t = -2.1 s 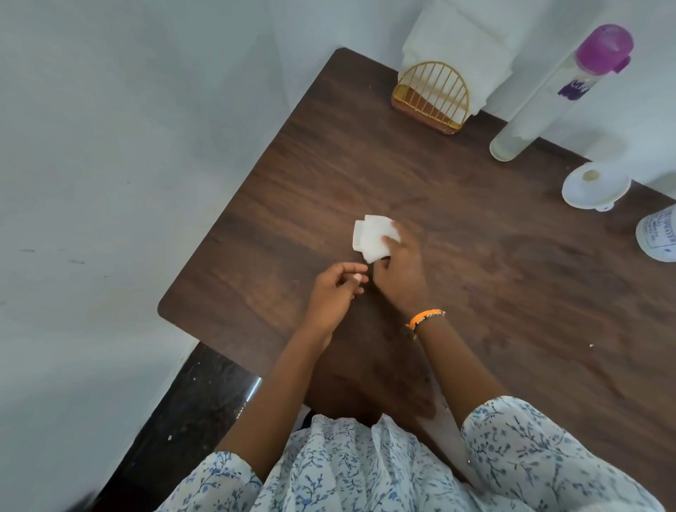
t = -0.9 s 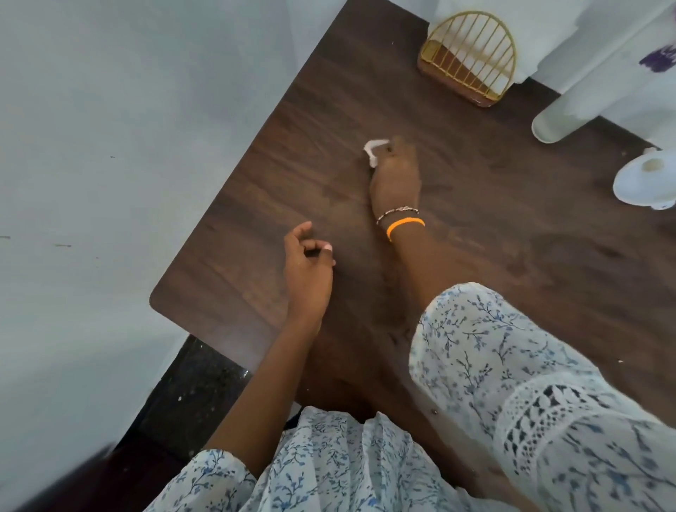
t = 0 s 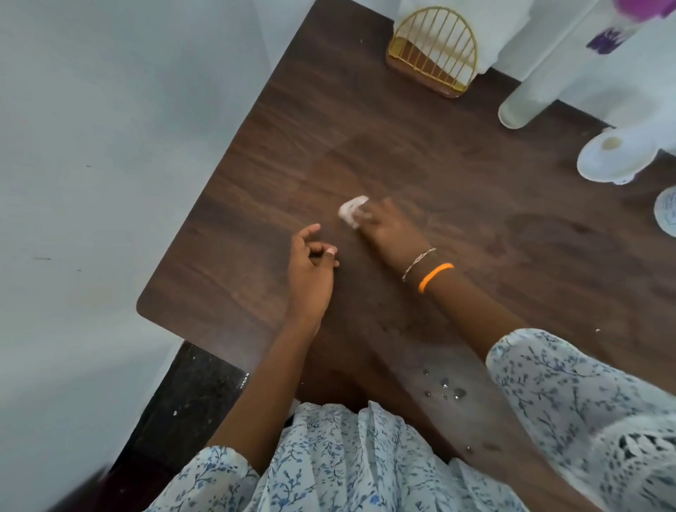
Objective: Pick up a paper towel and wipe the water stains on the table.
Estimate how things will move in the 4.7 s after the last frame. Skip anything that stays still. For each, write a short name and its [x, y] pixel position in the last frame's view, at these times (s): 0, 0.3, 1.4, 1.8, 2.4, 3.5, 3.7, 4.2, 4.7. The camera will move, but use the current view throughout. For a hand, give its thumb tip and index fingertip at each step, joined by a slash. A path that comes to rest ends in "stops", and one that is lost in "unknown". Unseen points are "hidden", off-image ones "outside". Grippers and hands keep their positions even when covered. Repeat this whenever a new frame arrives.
white paper towel: [354, 210] [347, 269] [325, 197] [420, 195] [380, 301] [644, 368] [618, 360] [621, 337] [643, 321]
left hand: [330, 247]/[321, 226] [327, 250]/[317, 226] [308, 256]/[297, 233] [335, 258]/[326, 234] [373, 282]/[368, 257] [541, 372]/[562, 360] [542, 365]/[563, 352] [550, 351]/[570, 338] [541, 327]/[562, 314]
right hand: [366, 227]/[353, 215] [366, 287]/[352, 276] [328, 219]/[320, 204] [419, 216]/[413, 204] [387, 311]/[381, 297] [636, 389]/[631, 376] [607, 379]/[593, 365] [609, 349]/[598, 335] [631, 337]/[617, 318]

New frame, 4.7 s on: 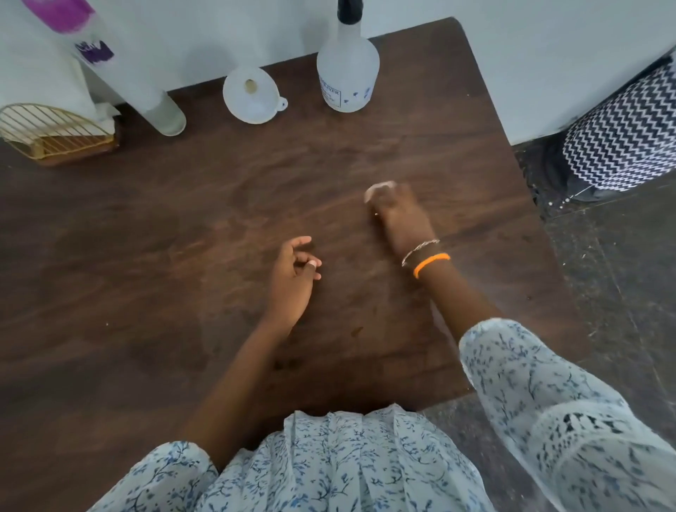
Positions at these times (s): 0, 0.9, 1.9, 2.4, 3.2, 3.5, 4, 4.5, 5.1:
white paper towel: [378, 191] [376, 229] [311, 268] [280, 237] [325, 202] [314, 254] [307, 266] [398, 269] [407, 286]
left hand: [309, 262]/[311, 240] [334, 260]/[334, 241] [295, 258]/[293, 236] [266, 261]/[254, 236] [247, 280]/[229, 255] [256, 287]/[239, 261] [266, 302]/[253, 273] [261, 311]/[250, 283] [288, 322]/[285, 296]
right hand: [379, 210]/[367, 202] [384, 246]/[374, 235] [319, 281]/[312, 275] [297, 246]/[283, 242] [337, 218]/[323, 212] [318, 267]/[311, 262] [310, 288]/[300, 267] [400, 274]/[395, 271] [406, 299]/[404, 279]

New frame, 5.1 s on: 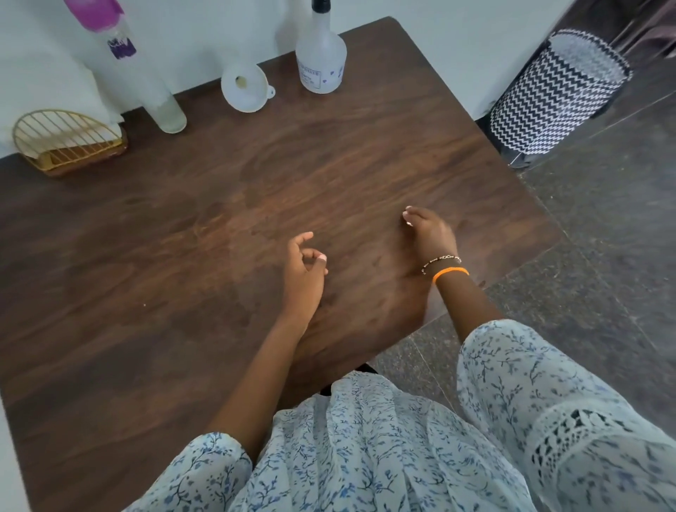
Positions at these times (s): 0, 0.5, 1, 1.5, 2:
white paper towel: [408, 216] [368, 262] [490, 167] [561, 122] [491, 159]
left hand: [320, 254]/[313, 234] [356, 239]/[360, 222] [489, 175]/[488, 169] [545, 117]/[550, 112] [481, 156]/[484, 156]
right hand: [409, 226]/[403, 213] [373, 261]/[367, 261] [489, 167]/[490, 160] [558, 119]/[561, 113] [493, 156]/[491, 155]

